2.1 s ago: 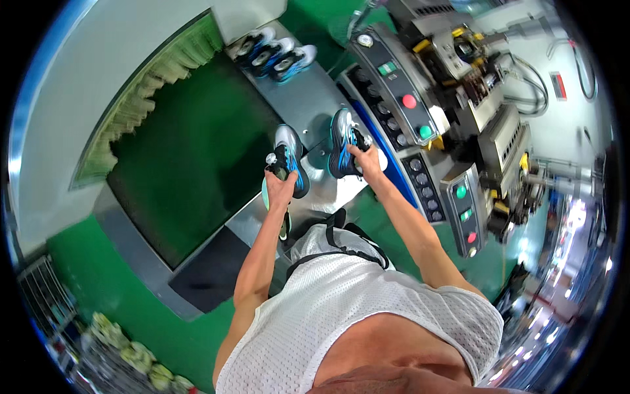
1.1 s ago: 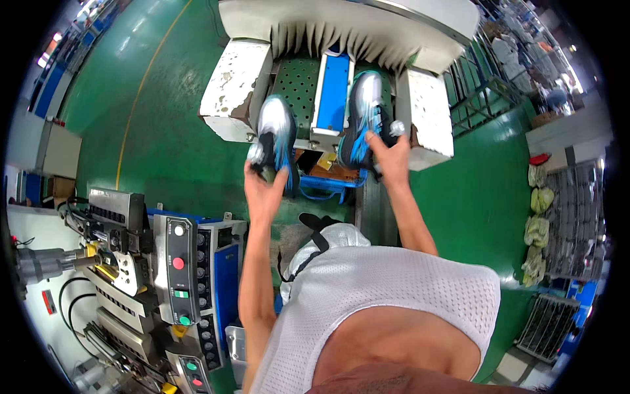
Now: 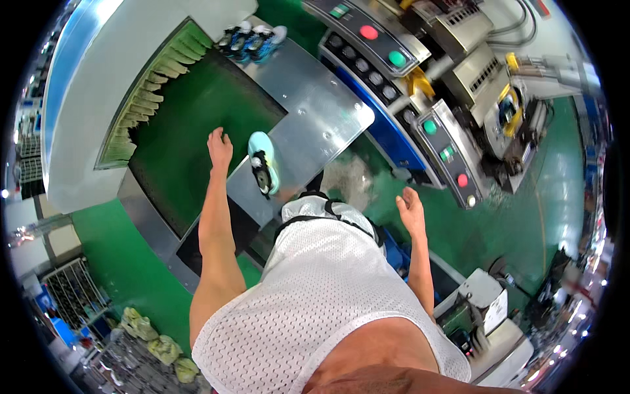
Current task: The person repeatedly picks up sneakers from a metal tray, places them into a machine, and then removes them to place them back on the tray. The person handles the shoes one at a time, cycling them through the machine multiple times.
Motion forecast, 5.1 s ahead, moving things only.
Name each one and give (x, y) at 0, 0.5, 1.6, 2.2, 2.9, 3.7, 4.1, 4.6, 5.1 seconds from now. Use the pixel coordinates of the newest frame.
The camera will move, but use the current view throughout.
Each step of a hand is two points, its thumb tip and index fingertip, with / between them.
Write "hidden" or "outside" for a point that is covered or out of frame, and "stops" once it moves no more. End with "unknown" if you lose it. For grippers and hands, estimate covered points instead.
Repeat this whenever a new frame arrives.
white, black and blue sneaker: hidden hidden (164, 118) (214, 103) (502, 176) (525, 143) (503, 102) (517, 108) (500, 91)
white, black and blue sneaker: (507, 108) (507, 108) (507, 108) (507, 108) (507, 108) (496, 100) (341, 124) (320, 111) (316, 117)
left hand: (227, 136)/(222, 128) (186, 97)/(180, 88) (163, 123)/(148, 122) (224, 112)/(216, 105) (497, 129)/(509, 114) (482, 89)/(480, 81) (321, 129)/(311, 114) (319, 134)/(300, 119) (282, 110)/(276, 98)
right hand: (397, 198)/(405, 188) (370, 183)/(378, 174) (338, 169)/(345, 166) (295, 150)/(302, 135) (479, 186)/(478, 180) (513, 149)/(511, 151) (490, 103)/(493, 110) (498, 105)/(504, 110) (403, 135)/(423, 112)

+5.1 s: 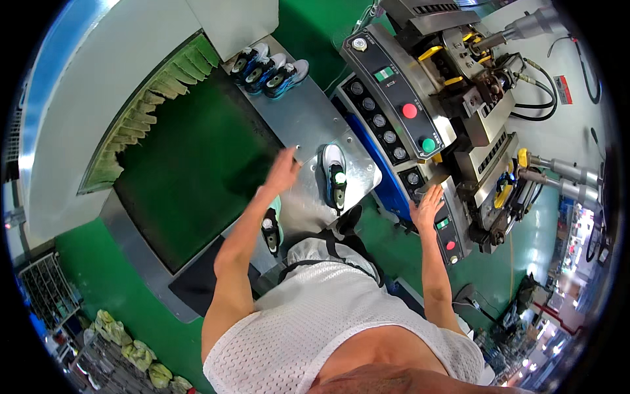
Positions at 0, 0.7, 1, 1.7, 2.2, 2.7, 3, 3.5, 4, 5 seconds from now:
white, black and blue sneaker: (334, 175) (336, 176) (337, 177) (334, 175) (336, 175) (339, 178) (339, 178) (339, 178) (337, 166) (410, 286)
white, black and blue sneaker: hidden hidden hidden hidden (453, 64) (453, 64) (453, 64) (476, 59) (302, 163) (413, 273)
left hand: (299, 162)/(293, 145) (145, 110)/(139, 113) (150, 104)/(143, 107) (173, 178)/(164, 173) (275, 218)/(270, 205) (427, 91)/(429, 72) (449, 62)/(450, 43) (464, 59)/(459, 36) (299, 163)/(276, 154) (392, 270)/(405, 252)
right hand: (410, 203)/(433, 186) (344, 184)/(351, 171) (345, 185)/(352, 172) (339, 180)/(346, 169) (343, 182)/(354, 169) (421, 223)/(415, 204) (424, 226)/(419, 208) (407, 203)/(404, 192) (325, 179)/(339, 160) (404, 291)/(405, 289)

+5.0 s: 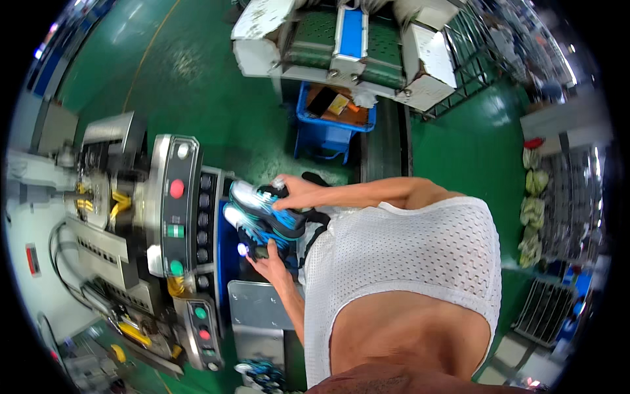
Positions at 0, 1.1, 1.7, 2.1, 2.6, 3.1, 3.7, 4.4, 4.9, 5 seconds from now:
white, black and blue sneaker: (268, 208) (386, 27) hidden hidden hidden hidden hidden hidden hidden hidden
white, black and blue sneaker: (254, 231) (329, 15) (329, 15) hidden hidden hidden hidden hidden hidden hidden
mint green sneaker: (319, 324) (319, 324) (324, 324) (286, 332) (265, 332) stops
left hand: (272, 241)/(249, 239) (294, 165)/(281, 160) (325, 312)/(328, 325) (290, 322)/(288, 335) (287, 325)/(282, 335) (350, 294)/(350, 290) (360, 283)/(361, 272) (339, 364)/(340, 373) (359, 389)/outside (358, 388)/(361, 393)
right hand: (277, 208)/(276, 188) (314, 74)/(307, 64) (283, 198)/(277, 191) (284, 219)/(279, 212) (297, 207)/(293, 201) (298, 182)/(296, 178) (280, 184)/(278, 181) (258, 320)/(241, 312) (258, 330)/(254, 335) (257, 331)/(254, 335)

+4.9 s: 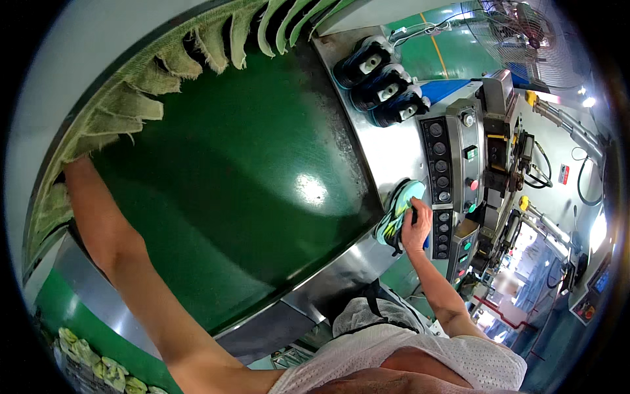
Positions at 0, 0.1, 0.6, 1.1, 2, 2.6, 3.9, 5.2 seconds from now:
white, black and blue sneaker: (513, 239) (513, 239) (513, 239) (513, 239) (513, 239) (498, 214) (400, 219) (445, 225)
white, black and blue sneaker: hidden hidden hidden (239, 194) (474, 268) (475, 299) (491, 208) hidden
left hand: (89, 109)/(73, 103) (90, 108)/(76, 101) (94, 107)/(81, 97) (240, 215)/(235, 186) (488, 281)/(501, 273) (492, 215)/(497, 203) (386, 234)/(392, 216) (434, 231)/(447, 218)
right hand: (411, 210)/(413, 200) (412, 210)/(413, 200) (412, 210)/(410, 206) (404, 211)/(404, 205) (469, 284)/(469, 266) (475, 311)/(469, 302) (489, 204)/(484, 210) (417, 271)/(424, 260)

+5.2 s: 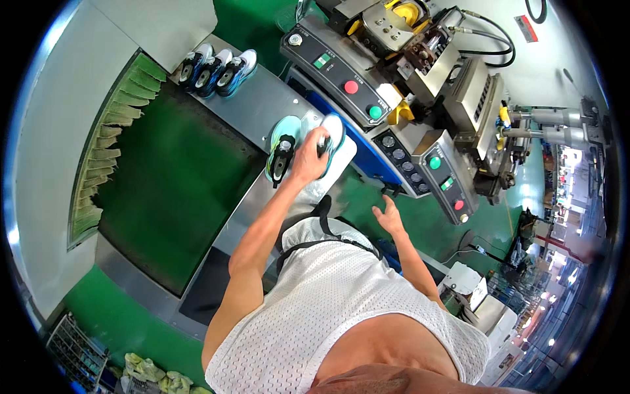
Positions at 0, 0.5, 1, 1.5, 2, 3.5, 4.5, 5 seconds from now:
white, black and blue sneaker: (328, 141) (258, 101) (255, 108) stops
mint green sneaker: (282, 149) (282, 149) (282, 149) (282, 149) (282, 149) (284, 151) (284, 150) (264, 150)
left hand: (323, 152)/(324, 134) (257, 109)/(259, 95) (267, 150)/(256, 136) (276, 221)/(262, 212) (249, 187)/(235, 179) (153, 141)/(145, 134) (281, 148)/(268, 129) (270, 158)/(253, 139)
right hand: (374, 209)/(385, 195) (380, 250)/(384, 248) (374, 228)/(376, 225) (362, 190)/(360, 189) (347, 175)/(347, 171) (300, 148)/(297, 138) (371, 213)/(374, 214) (378, 213)/(374, 216)

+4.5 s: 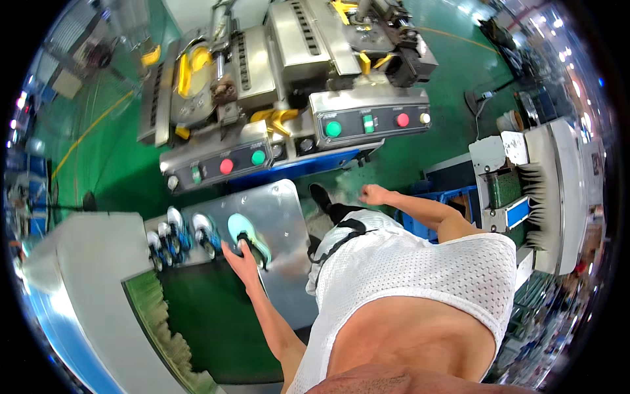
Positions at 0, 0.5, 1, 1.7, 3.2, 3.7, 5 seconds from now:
white, black and blue sneaker: hidden hidden hidden hidden hidden (346, 40) (351, 118)
left hand: (243, 245)/(224, 242) (251, 250)/(230, 251) (257, 246)/(236, 249) (253, 248)/(236, 257) (255, 250)/(239, 259) (254, 254)/(236, 261) (266, 263)/(251, 267)
right hand: (359, 200)/(363, 196) (368, 189)/(370, 193) (386, 204)/(385, 208) (372, 196)/(372, 198) (381, 198)/(380, 200) (375, 147)/(369, 140) (366, 116)/(365, 109)

